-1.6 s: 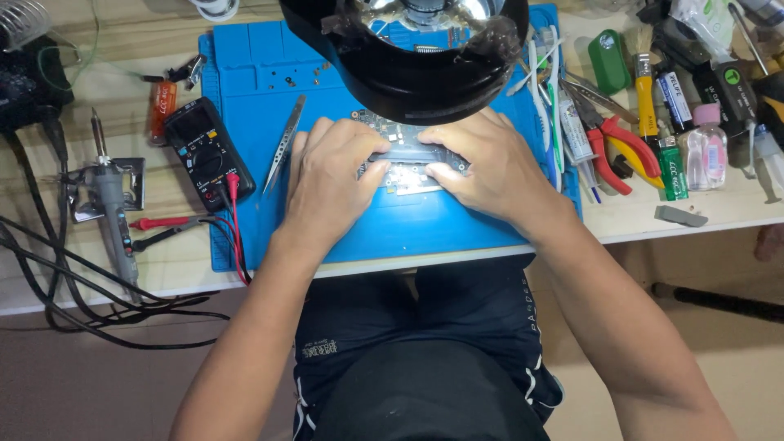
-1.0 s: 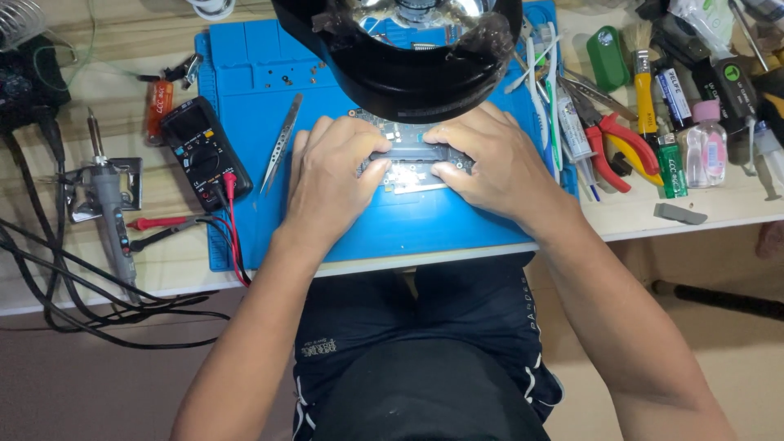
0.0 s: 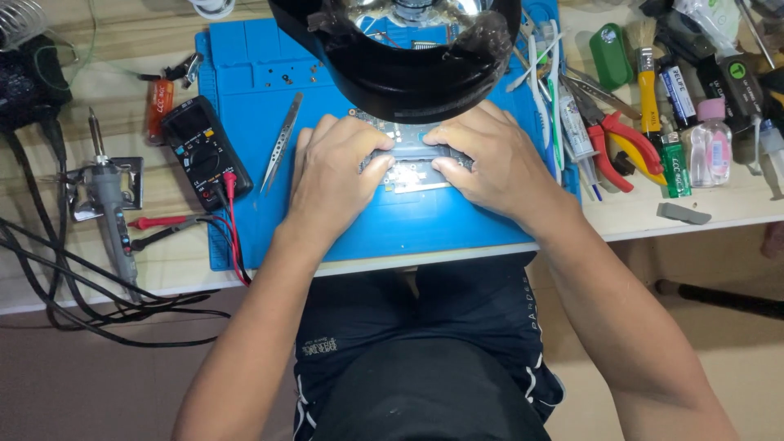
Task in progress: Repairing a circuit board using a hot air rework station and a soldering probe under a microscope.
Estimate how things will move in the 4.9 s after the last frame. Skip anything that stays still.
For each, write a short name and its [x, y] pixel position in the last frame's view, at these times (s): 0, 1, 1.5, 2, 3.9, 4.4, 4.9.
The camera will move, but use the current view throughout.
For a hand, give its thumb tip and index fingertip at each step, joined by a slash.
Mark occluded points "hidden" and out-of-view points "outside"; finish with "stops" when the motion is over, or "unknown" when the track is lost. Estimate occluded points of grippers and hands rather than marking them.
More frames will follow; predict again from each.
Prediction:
blue-handled soldering iron: hidden hidden hidden outside outside outside [183, 280]
left hand: [388, 159]/[391, 149] [330, 234]/[335, 225] outside outside outside unknown
right hand: [435, 159]/[430, 143] [487, 200]/[476, 194] [487, 202]/[479, 199] [389, 252]/[376, 250] outside [2, 86]/outside [176, 286]/[149, 280]

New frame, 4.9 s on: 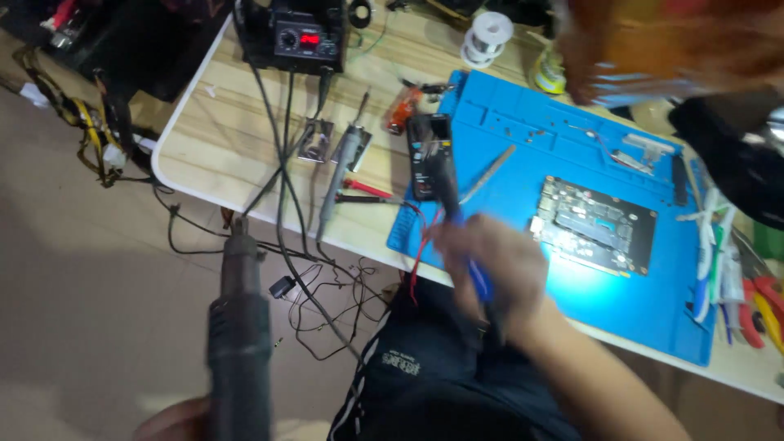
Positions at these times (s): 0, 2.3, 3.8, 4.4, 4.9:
black hot air gun: [240, 349] [599, 364] [521, 371] [566, 294] [577, 284]
blue-handled soldering iron: [468, 251] [752, 408] [614, 325] [686, 357] [690, 352]
left hand: [407, 193]/[315, 38] [605, 357]/[591, 318] [524, 417]/[482, 339] [584, 310]/[552, 260] [615, 298]/[582, 249]
right hand: [441, 252]/[432, 238] outside/[761, 420] [611, 361]/[589, 351] [657, 348]/[692, 338] [673, 351]/[679, 337]

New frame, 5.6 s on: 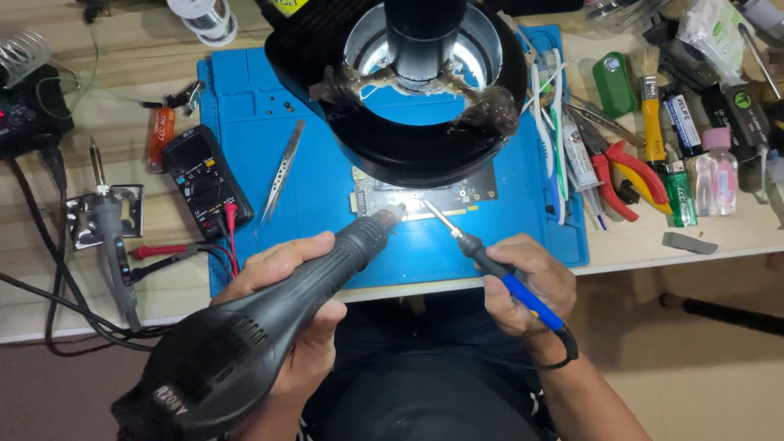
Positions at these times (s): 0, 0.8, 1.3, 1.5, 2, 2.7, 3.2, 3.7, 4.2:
black hot air gun: [263, 325] [302, 296] [314, 270] [314, 272] [312, 275] [317, 275] [324, 274] stops
left hand: [341, 302]/[294, 259] [375, 285]/[333, 227] [377, 275]/[350, 219] [376, 275]/[350, 218] [375, 279]/[350, 222] [379, 278]/[348, 224] [386, 277]/[349, 225] [387, 276]/[349, 227] [387, 275]/[353, 222]
right hand: [488, 274]/[494, 252] [479, 263]/[477, 249] [482, 265]/[479, 246] [479, 265]/[477, 246] [478, 265]/[475, 247] stops

